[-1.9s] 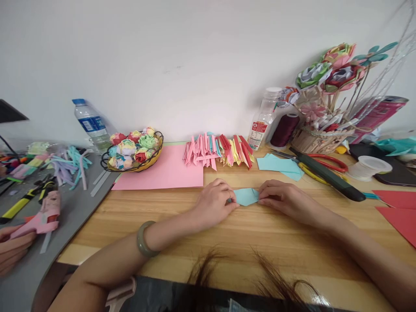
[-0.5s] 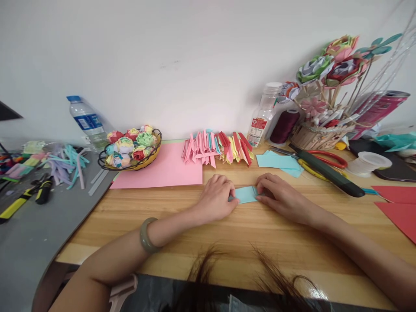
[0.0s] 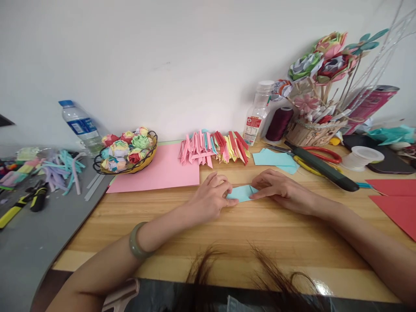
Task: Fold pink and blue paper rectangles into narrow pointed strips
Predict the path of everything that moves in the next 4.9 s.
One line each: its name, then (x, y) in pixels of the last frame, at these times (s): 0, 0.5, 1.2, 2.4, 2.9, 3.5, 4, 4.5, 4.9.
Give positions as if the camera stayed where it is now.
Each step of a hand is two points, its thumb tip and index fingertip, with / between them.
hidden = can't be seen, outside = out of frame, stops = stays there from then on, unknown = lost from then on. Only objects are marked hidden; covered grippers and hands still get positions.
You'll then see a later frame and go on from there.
light blue folding paper: (242, 193) (245, 201) (243, 191) (238, 197) (238, 196) (238, 193) stops
left hand: (234, 201)/(240, 205) (228, 196)/(230, 197) (234, 200)/(235, 189) (233, 195)/(226, 195) (233, 202)/(229, 203) (226, 194)/(228, 199) (226, 194)/(224, 194) (231, 202)/(232, 196) (231, 201)/(226, 199)
right hand: (262, 192)/(249, 200) (266, 208)/(250, 219) (260, 198)/(243, 196) (252, 198)/(242, 194) (253, 196)/(249, 197) (249, 192)/(250, 197) (248, 192)/(251, 196) (250, 199)/(241, 195) (252, 200)/(245, 199)

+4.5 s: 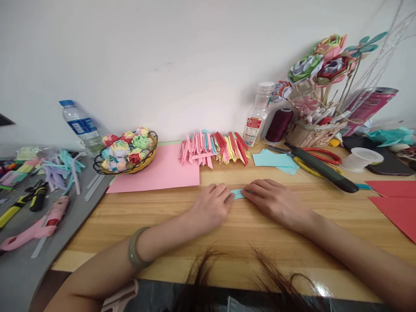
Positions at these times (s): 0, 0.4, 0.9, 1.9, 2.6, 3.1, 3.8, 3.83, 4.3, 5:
left hand: (231, 202)/(232, 197) (231, 201)/(226, 200) (228, 195)/(224, 198) (226, 192)/(221, 192) (232, 196)/(229, 192) (231, 193)/(232, 188) (237, 201)/(241, 200) (237, 201)/(241, 200) (239, 199)/(242, 201) (233, 199)/(244, 197)
right hand: (250, 199)/(241, 195) (252, 201)/(245, 199) (251, 195)/(247, 197) (244, 188)/(247, 190) (246, 187)/(251, 190) (246, 193)/(249, 198) (247, 197)/(243, 203) (247, 197)/(243, 203) (246, 201)/(236, 200) (255, 200)/(241, 200)

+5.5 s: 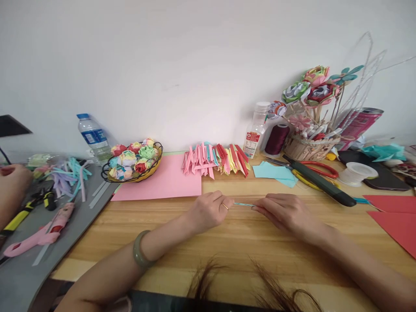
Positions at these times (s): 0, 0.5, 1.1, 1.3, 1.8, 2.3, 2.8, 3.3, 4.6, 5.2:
light blue folding paper: (243, 205) (243, 204) (237, 191) (246, 201) (243, 210) (242, 206) (221, 171) (217, 155) stops
light blue folding paper: hidden hidden hidden hidden hidden hidden hidden hidden (263, 162) (239, 195)
left hand: (230, 201)/(227, 204) (229, 202)/(230, 202) (218, 192)/(223, 193) (225, 198)/(231, 197) (237, 210)/(235, 214) (232, 207)/(228, 206) (210, 176)/(208, 180) (231, 166)/(219, 172) (243, 210)/(242, 207) (231, 206)/(229, 208)
right hand: (258, 207)/(259, 211) (257, 204)/(255, 206) (262, 198)/(252, 192) (255, 203)/(245, 188) (247, 212)/(242, 214) (253, 207)/(259, 213) (267, 189)/(274, 201) (267, 183)/(267, 181) (270, 167)/(272, 167) (242, 205)/(241, 209)

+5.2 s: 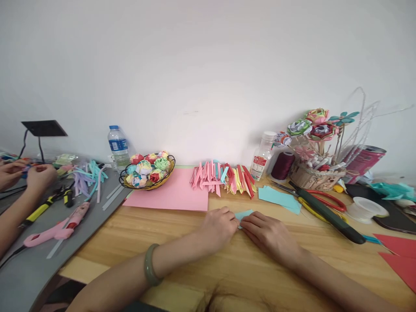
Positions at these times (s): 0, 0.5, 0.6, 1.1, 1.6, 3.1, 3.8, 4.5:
light blue folding paper: (244, 216) (240, 221) (240, 221) (244, 231) (242, 230) (245, 216) stops
left hand: (235, 226)/(233, 229) (229, 225)/(231, 228) (228, 222)/(232, 224) (230, 227)/(232, 229) (228, 226)/(229, 226) (239, 217)/(232, 215) (233, 218)/(230, 211) (236, 216)/(227, 215)
right hand: (247, 227)/(245, 231) (255, 226)/(251, 230) (254, 224)/(252, 229) (256, 227)/(260, 236) (256, 229)/(262, 235) (256, 215)/(261, 225) (258, 217)/(258, 219) (261, 215)/(259, 216)

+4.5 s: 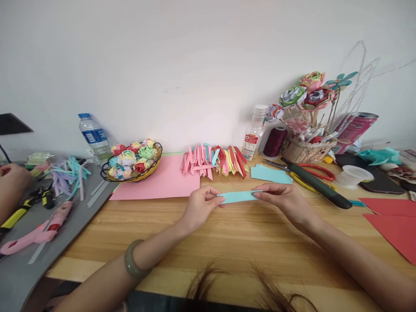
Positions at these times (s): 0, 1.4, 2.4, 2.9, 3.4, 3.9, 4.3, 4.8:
light blue folding paper: (238, 197) (241, 197) (238, 205) (237, 205) (236, 206) stops
left hand: (228, 197)/(219, 197) (229, 199)/(223, 199) (220, 208)/(222, 212) (232, 210)/(230, 205) (227, 210)/(230, 209) (221, 212)/(225, 211) (222, 212)/(223, 213) (217, 210)/(217, 214)
right hand: (252, 193)/(252, 194) (255, 189)/(254, 193) (258, 204)/(251, 208) (249, 204)/(244, 203) (249, 205)/(239, 202) (249, 205)/(240, 204) (252, 203)/(241, 200) (262, 204)/(244, 198)

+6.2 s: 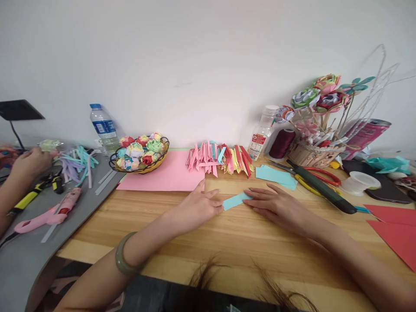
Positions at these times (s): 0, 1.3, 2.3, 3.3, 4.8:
light blue folding paper: (235, 201) (235, 198) (238, 204) (238, 203) (246, 222)
left hand: (215, 211)/(221, 214) (230, 206)/(230, 206) (225, 206)/(235, 208) (231, 214)/(225, 215) (235, 211)/(233, 210)
right hand: (257, 207)/(244, 202) (244, 202)/(237, 194) (241, 214)/(235, 214) (241, 208)/(241, 213) (242, 221)/(237, 227)

